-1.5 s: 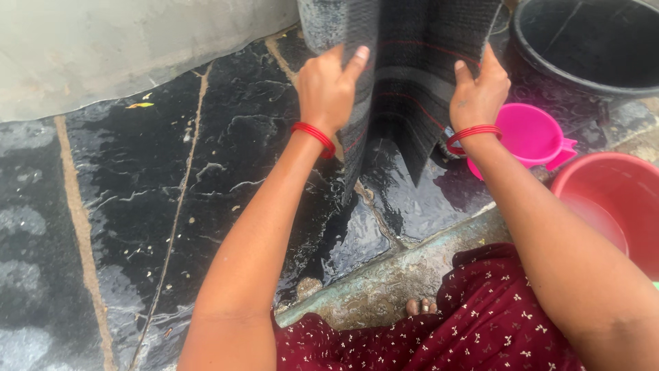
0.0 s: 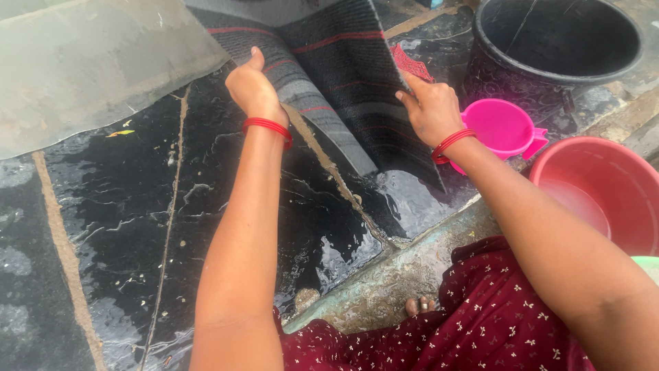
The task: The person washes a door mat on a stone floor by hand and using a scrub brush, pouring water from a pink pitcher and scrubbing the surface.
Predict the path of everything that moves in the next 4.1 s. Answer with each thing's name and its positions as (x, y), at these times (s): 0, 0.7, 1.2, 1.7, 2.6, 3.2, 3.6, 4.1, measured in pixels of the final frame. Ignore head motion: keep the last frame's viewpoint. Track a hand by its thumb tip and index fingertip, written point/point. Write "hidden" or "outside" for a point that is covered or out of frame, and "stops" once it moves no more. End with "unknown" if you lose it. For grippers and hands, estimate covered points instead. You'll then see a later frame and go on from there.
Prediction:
dark grey door mat with red stripes: (335, 72) (356, 80) (391, 83) (388, 83) (381, 93) stops
left hand: (254, 46)/(260, 61) (294, 34)/(284, 59) (359, 61)/(348, 49) (360, 67)/(351, 52) (359, 76)/(356, 58) (355, 76)/(351, 59) (356, 77)/(350, 61) (351, 77)/(341, 66)
right hand: (399, 93)/(401, 71) (406, 80)/(417, 59) (427, 68)/(441, 45) (425, 69)/(437, 48) (410, 66)/(421, 45) stops

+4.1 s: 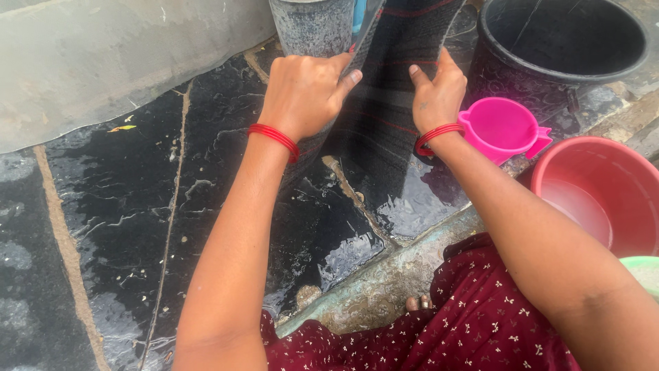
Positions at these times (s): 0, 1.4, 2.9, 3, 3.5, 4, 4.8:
dark grey door mat with red stripes: (384, 88) (378, 88) (362, 90) (362, 91) (367, 64) (363, 86) (374, 40)
left hand: (358, 73)/(348, 61) (353, 76)/(342, 63) (344, 89)/(329, 86) (346, 91)/(333, 85) (335, 81)/(321, 84) (343, 95)/(331, 92) (334, 93)/(316, 93)
right hand: (414, 68)/(427, 47) (407, 69)/(416, 47) (406, 78)/(421, 57) (404, 82)/(419, 61) (415, 63)/(436, 26) (398, 84)/(409, 63) (407, 93)/(418, 96)

